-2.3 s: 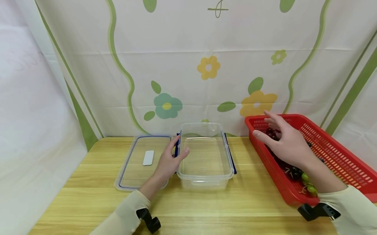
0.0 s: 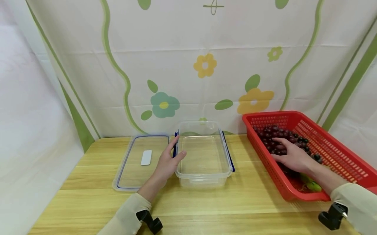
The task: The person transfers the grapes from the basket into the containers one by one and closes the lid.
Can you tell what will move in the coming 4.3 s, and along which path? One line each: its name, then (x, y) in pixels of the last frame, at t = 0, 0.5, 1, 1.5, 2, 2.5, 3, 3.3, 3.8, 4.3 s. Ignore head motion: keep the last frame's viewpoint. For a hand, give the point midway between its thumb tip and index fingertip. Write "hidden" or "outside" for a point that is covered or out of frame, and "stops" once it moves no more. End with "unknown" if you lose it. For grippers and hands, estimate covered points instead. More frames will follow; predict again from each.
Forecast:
right hand: (273, 147) (276, 144) (274, 146) (271, 149) (275, 149) (275, 149) (273, 149) (273, 149) (274, 146) (279, 137)

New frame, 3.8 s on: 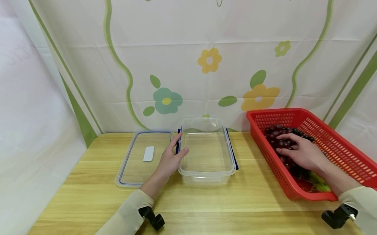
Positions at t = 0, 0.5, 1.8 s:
dark red grape bunch: (280, 144) (282, 144) (269, 117)
right hand: (279, 144) (284, 136) (280, 108)

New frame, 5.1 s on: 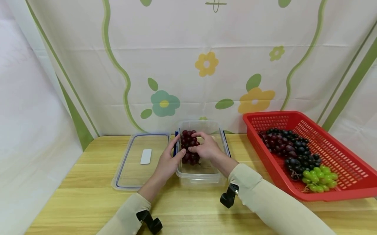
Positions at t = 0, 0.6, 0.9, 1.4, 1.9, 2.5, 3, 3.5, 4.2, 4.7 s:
right hand: (190, 142) (193, 141) (193, 141) (192, 141) (189, 141) (193, 140) (192, 142) (190, 144) (191, 139) (196, 130)

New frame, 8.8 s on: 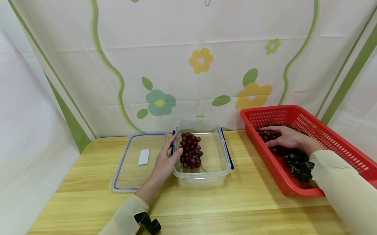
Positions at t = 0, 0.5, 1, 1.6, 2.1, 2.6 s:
dark red grape bunch: (270, 137) (273, 136) (276, 128) (279, 124) (277, 122) (275, 117)
right hand: (265, 137) (269, 132) (273, 123) (276, 113) (276, 111) (274, 107)

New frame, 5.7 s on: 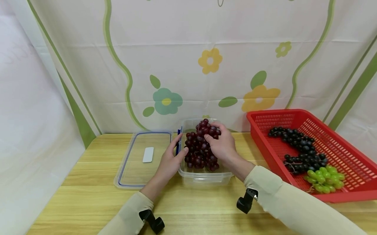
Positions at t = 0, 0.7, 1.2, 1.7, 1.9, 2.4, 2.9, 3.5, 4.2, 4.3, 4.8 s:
right hand: (208, 129) (207, 133) (209, 133) (209, 132) (209, 129) (215, 122) (238, 112) (269, 106) (288, 111) (290, 112) (296, 118)

